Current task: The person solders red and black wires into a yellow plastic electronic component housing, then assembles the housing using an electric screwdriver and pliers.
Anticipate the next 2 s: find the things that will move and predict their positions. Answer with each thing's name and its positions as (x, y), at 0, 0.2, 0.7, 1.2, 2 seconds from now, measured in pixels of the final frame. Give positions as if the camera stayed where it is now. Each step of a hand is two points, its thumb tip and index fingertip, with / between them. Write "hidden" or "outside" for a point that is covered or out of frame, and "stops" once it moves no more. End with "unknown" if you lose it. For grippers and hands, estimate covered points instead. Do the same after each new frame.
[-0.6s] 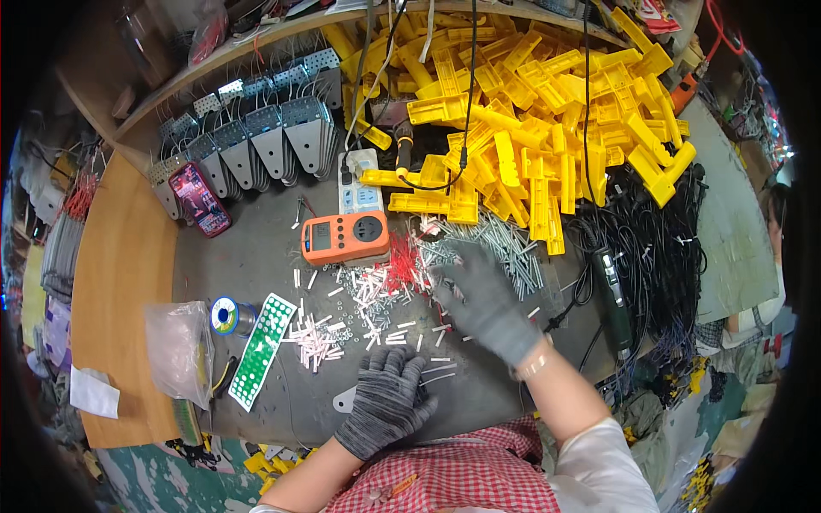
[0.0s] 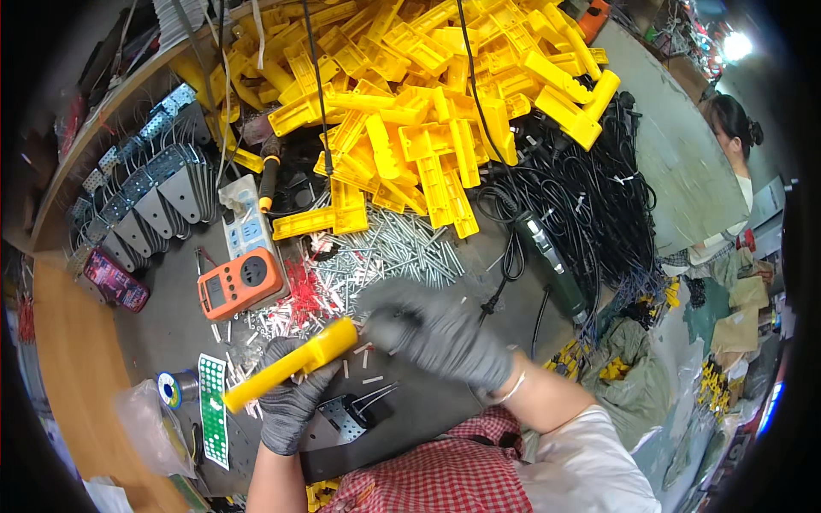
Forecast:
yellow plastic housing: (295, 363) (294, 358) (338, 371) (342, 389) (367, 377)
black power cord: (511, 263) (484, 319) (451, 327) (426, 354) (436, 359)
left hand: (334, 370)/(305, 346) (331, 374)/(303, 348) (359, 383)/(339, 359) (344, 406)/(318, 384) (365, 421)/(344, 388)
right hand: (375, 335)/(365, 308) (474, 276)/(460, 265) (412, 321)/(403, 304) (363, 388)/(351, 365) (376, 408)/(357, 401)

